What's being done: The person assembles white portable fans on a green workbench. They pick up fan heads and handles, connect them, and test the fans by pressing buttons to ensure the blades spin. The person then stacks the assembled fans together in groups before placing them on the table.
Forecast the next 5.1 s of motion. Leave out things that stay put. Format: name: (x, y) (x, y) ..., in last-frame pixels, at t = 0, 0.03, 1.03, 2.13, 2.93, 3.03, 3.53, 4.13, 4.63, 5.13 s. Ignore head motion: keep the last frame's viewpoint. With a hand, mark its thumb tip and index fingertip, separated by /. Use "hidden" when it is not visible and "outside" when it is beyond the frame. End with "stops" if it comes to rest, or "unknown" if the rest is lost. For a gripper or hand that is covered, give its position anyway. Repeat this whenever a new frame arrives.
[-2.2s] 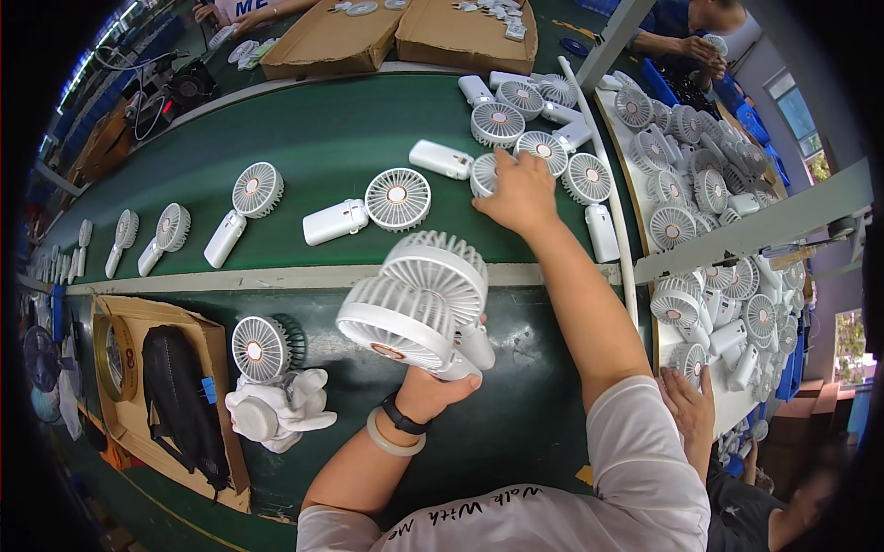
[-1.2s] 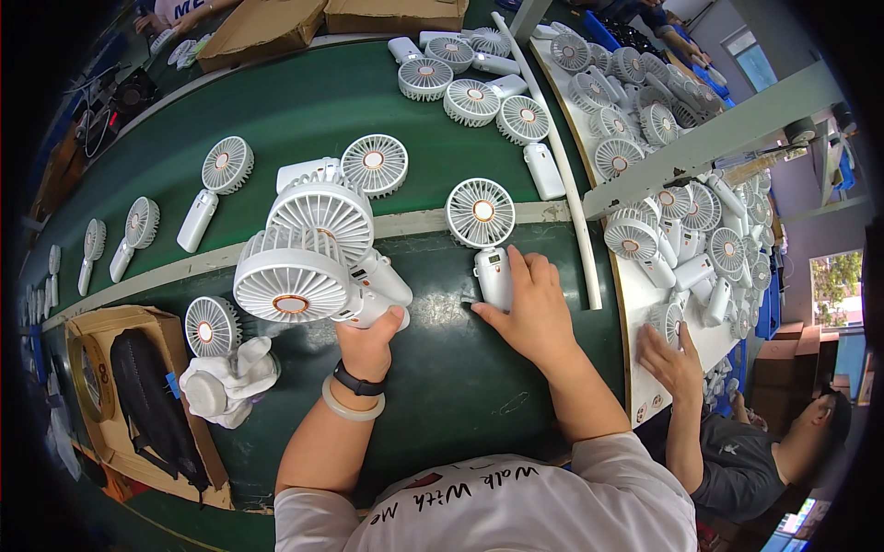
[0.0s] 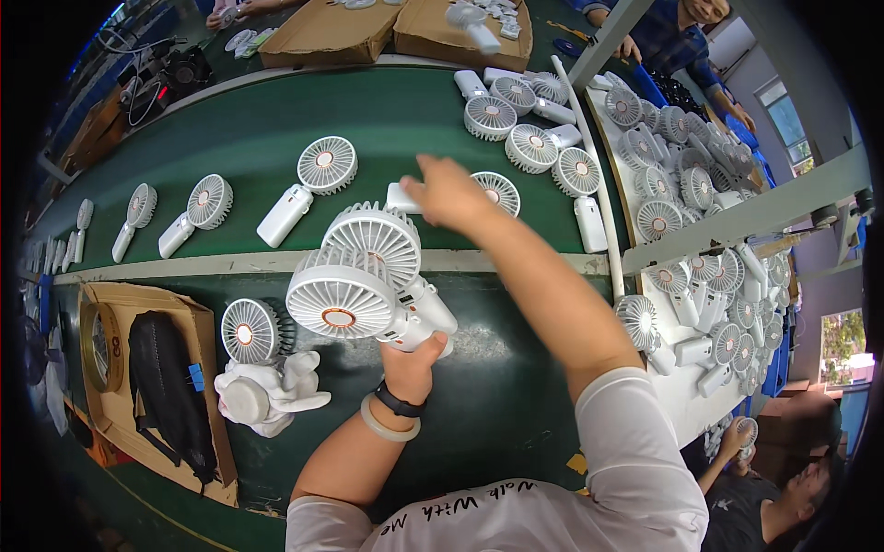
pair of white handheld fans: (370, 283) (371, 282) (382, 277) (418, 286) (642, 403) (652, 406) (661, 351) (660, 357) (709, 374) (713, 293)
white handheld fan: (477, 196) (465, 199) (494, 260) (510, 259) (658, 348) (669, 361) (689, 344) (693, 341) (680, 352) (680, 352)
white handheld fan: (311, 186) (311, 186) (311, 186) (311, 186) (423, 179) (412, 177) (465, 223) (466, 251) (440, 276) (435, 270)
left hand: (443, 335)/(410, 287) (443, 335)/(409, 287) (443, 343)/(424, 287) (466, 364)/(457, 305) (434, 224)/(425, 193) (402, 217)/(381, 185) (449, 263)/(491, 261) (456, 301)/(483, 278) (471, 312)/(467, 283) (456, 308)/(451, 276)
right hand: (420, 171)/(436, 153) (407, 194)/(429, 178) (500, 301)/(490, 263) (500, 295)/(498, 256) (621, 443)/(664, 398) (631, 439)/(673, 402) (655, 385)/(688, 360) (650, 391)/(696, 355) (687, 383)/(699, 375) (735, 327)/(726, 320)

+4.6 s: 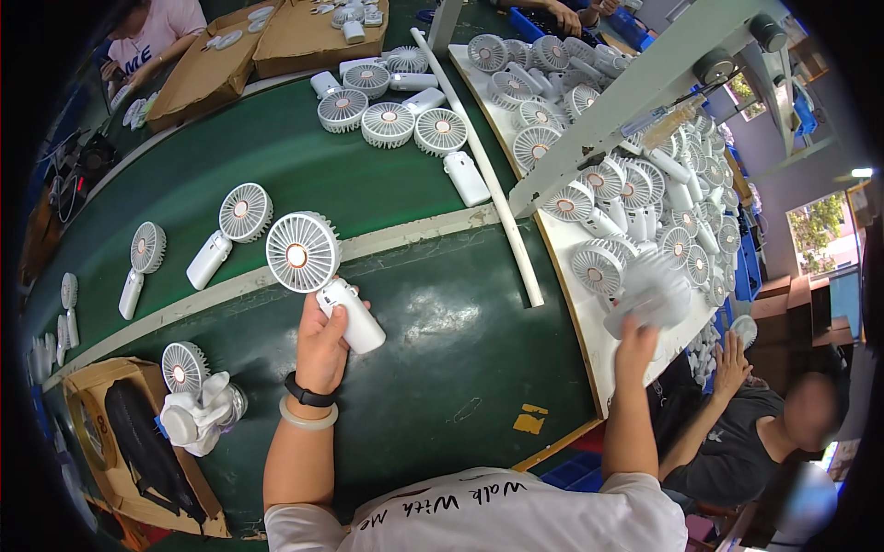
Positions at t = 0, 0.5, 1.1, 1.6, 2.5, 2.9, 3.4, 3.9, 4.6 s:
pair of white handheld fans: (649, 297) (634, 211) hidden hidden hidden hidden hidden hidden hidden
white handheld fan: (320, 276) (284, 278) (268, 280) (260, 281) (276, 273) (290, 275) (290, 278) (293, 277) (277, 283)
white handheld fan: (232, 230) (232, 230) (232, 230) (270, 175) (333, 214) (344, 224) stops
left hand: (343, 303)/(340, 276) (327, 303)/(320, 274) (326, 301)/(318, 271) (314, 302)/(307, 278) (337, 307)/(312, 282) (363, 324)/(348, 302) (361, 328)/(346, 305) (363, 328)/(342, 299) (358, 328)/(340, 280)
right hand: (626, 312)/(637, 301) (669, 239)/(658, 235) (353, 224)/(346, 210) (282, 209)/(300, 176) (396, 222)/(357, 235) (370, 253)/(364, 233) (366, 260)/(359, 242) stops

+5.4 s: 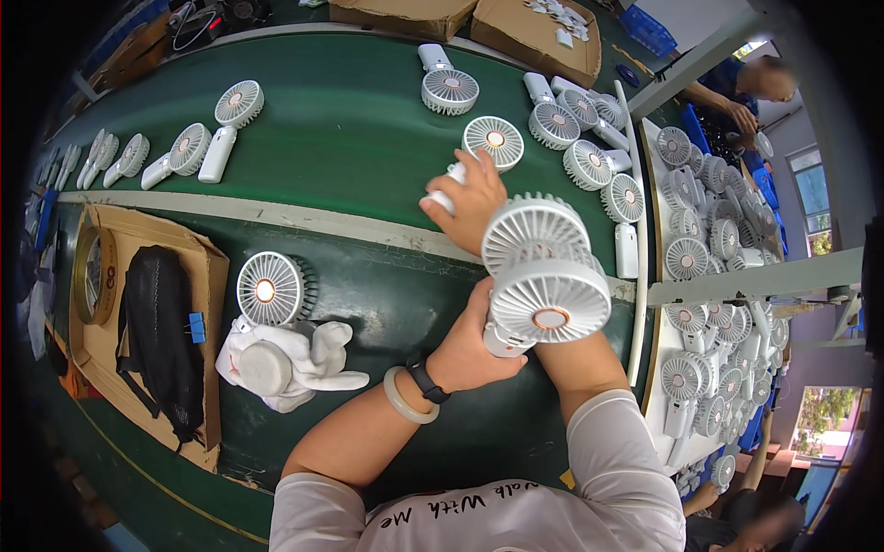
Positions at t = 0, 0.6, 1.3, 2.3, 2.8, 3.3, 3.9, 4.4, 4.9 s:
white handheld fan: (539, 306) (483, 260) (456, 260) (464, 271) (446, 269) (440, 271) (449, 279) (453, 276) (453, 286)
white handheld fan: (532, 241) (488, 191) (495, 247) (509, 266) (486, 247) (482, 254) (493, 260) (495, 257) (503, 260)
white handheld fan: (475, 161) (611, 259) (633, 262) (607, 257) (607, 266) (599, 265) (606, 267) (601, 265) (595, 265)
left hand: (523, 355)/(510, 275) (505, 333)/(485, 272) (495, 343)/(495, 290) (476, 355)/(514, 285) (492, 345)/(495, 286) (495, 344)/(493, 283) (507, 355)/(501, 281) (509, 355)/(502, 278) (512, 360)/(508, 283)
right hand: (437, 207)/(443, 174) (581, 307)/(553, 266) (569, 308)/(556, 251) (592, 273)/(553, 269) (572, 287)/(549, 270) (541, 295)/(538, 266) (546, 294)/(544, 266) (538, 297)/(540, 262) (536, 297)/(536, 260)

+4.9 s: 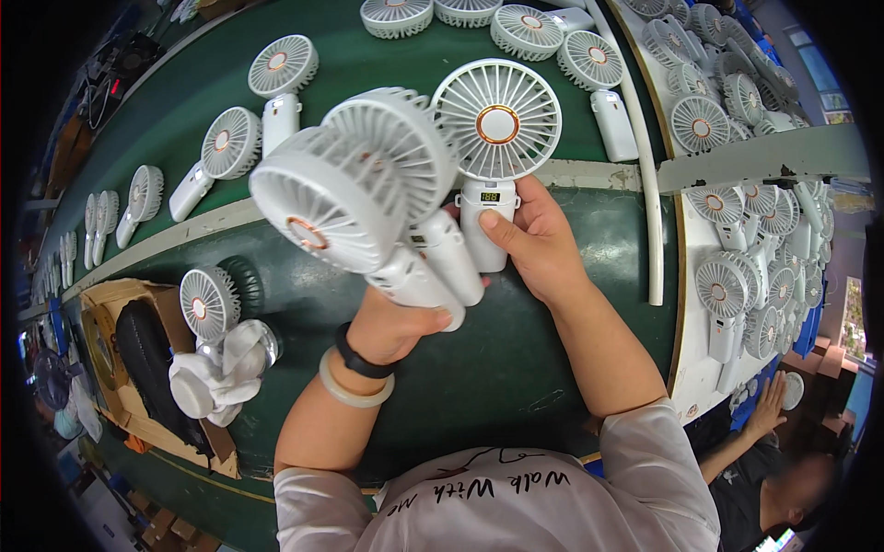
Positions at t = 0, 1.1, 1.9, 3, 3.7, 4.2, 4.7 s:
white handheld fan: (355, 237) (632, 382) (842, 244) (829, 184) hidden hidden hidden
white handheld fan: (414, 182) (578, 373) (852, 237) (830, 176) hidden hidden hidden
white handheld fan: (493, 159) (515, 368) (859, 230) (829, 168) hidden hidden hidden
white handheld fan: (282, 88) (282, 88) (367, 65) (387, 210) (277, 321) (207, 203) (312, 155)
white handheld fan: (218, 159) (218, 159) (218, 159) (218, 159) (218, 159) (409, 76) (472, 62)
left hand: (455, 315)/(440, 208) (574, 453)/(592, 452) (412, 108)/(336, 83) (364, 261)/(457, 211) (466, 338)/(440, 215) (346, 214)/(337, 157) (399, 190)/(390, 145)
right hand: (481, 217)/(480, 165) (647, 387)/(547, 348) (845, 235)/(834, 230) (829, 193)/(838, 209) (504, 162)/(501, 125) (421, 162)/(430, 111) (603, 144)/(520, 96)

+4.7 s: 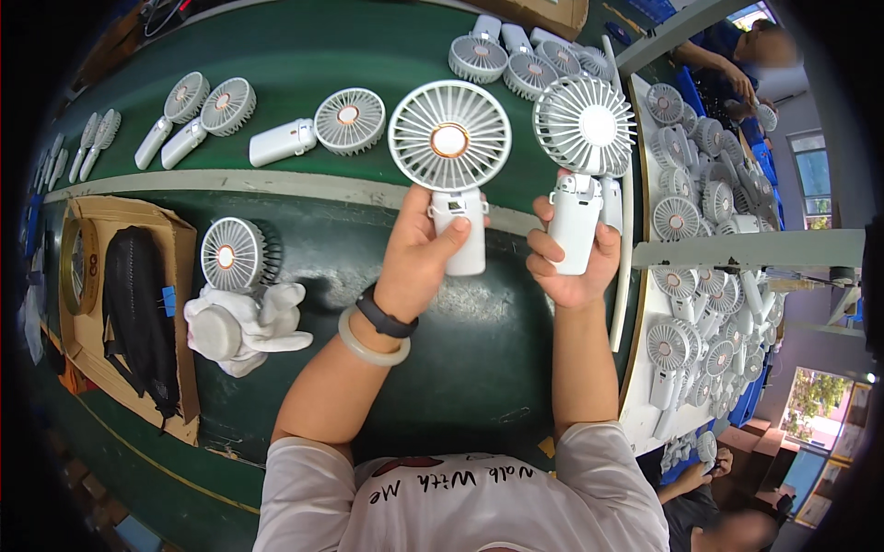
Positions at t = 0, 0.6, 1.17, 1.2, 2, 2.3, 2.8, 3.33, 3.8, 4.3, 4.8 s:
white handheld fan: (453, 171) (473, 180) (467, 170) (466, 172) (497, 190) (507, 197) (523, 207) (496, 240) (430, 258) (380, 341) (428, 325)
white handheld fan: (580, 166) (560, 184) (550, 197) (557, 197) (575, 197) (572, 197) (568, 198) (548, 237) (494, 265) (409, 350) (455, 309)
white handheld fan: (325, 128) (325, 128) (325, 128) (325, 128) (325, 128) (325, 128) (325, 128) (325, 128) (325, 128) (503, 138) (544, 184)
left hand: (467, 216)/(463, 180) (470, 218)/(465, 186) (478, 233)/(463, 203) (476, 235)/(465, 211) (464, 250)/(451, 205) (462, 258)/(460, 213) (476, 264)/(479, 210) (386, 280)/(457, 222) (361, 264)/(452, 196) (320, 352)/(390, 337) (380, 358)/(435, 302)
right hand: (608, 223)/(563, 176) (589, 218)/(532, 190) (548, 231)/(521, 203) (537, 232)/(519, 203) (521, 235)/(524, 200) (523, 234)/(519, 204) (512, 236)/(514, 202) (421, 348)/(458, 263) (517, 362)/(494, 361) (455, 169)/(478, 155) (598, 230)/(530, 197)

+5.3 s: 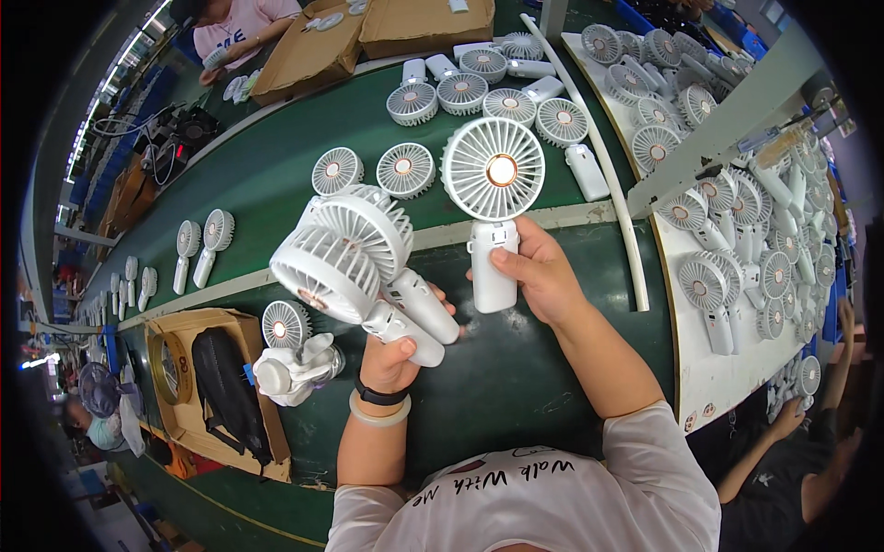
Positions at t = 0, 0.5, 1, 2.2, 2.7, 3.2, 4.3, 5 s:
white handheld fan: (351, 297) (368, 308) (408, 288) (604, 223) (711, 336) (757, 403) (755, 379) hidden
white handheld fan: (387, 262) (404, 271) (422, 225) (570, 203) (719, 281) (756, 387) (752, 369) hidden
white handheld fan: (493, 207) (480, 216) (467, 203) (538, 207) (654, 295) (654, 331) (497, 269) (424, 71)
white handheld fan: (394, 179) (394, 179) (394, 179) (467, 170) (576, 330) (612, 306) (427, 263) (381, 248)
left hand: (414, 343)/(417, 274) (430, 355)/(428, 285) (478, 331)/(453, 264) (447, 208)/(428, 179) (565, 421)/(579, 363) (601, 361)/(601, 329) (477, 331)/(480, 293) (414, 278)/(425, 261)
right hand: (492, 250)/(480, 222) (481, 267)/(470, 225) (490, 291)/(470, 227) (611, 234)/(518, 216) (642, 350)/(617, 298) (701, 381)/(711, 363) (509, 332)/(497, 296) (455, 82)/(447, 90)

